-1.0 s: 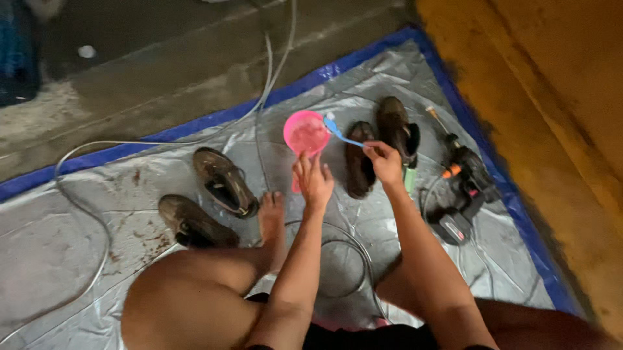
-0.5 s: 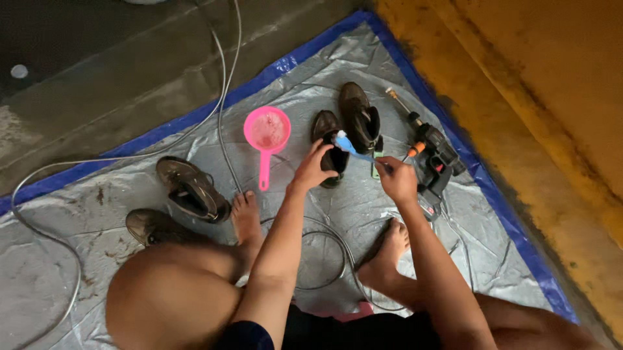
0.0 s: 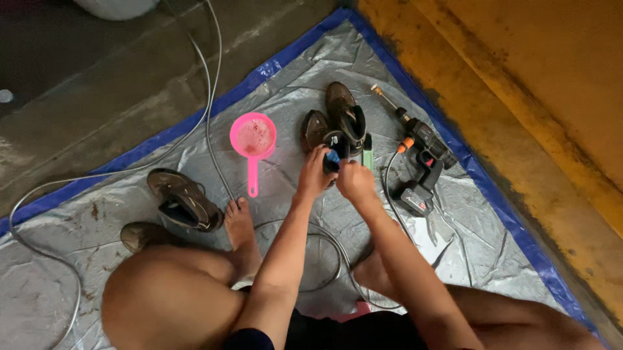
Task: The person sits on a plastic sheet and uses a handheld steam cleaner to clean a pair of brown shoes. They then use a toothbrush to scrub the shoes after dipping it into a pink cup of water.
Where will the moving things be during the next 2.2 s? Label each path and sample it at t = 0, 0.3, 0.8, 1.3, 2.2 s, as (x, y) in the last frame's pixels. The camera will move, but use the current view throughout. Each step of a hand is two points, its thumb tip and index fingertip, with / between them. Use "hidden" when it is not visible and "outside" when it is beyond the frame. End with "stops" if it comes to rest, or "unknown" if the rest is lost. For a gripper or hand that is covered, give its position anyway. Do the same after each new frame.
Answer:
left hand: (338, 176)/(331, 150) (330, 181)/(321, 156) stops
right hand: (339, 173)/(344, 170) (331, 176)/(336, 167) (329, 168)/(330, 164) (331, 166)/(330, 173) (333, 173)/(335, 186)

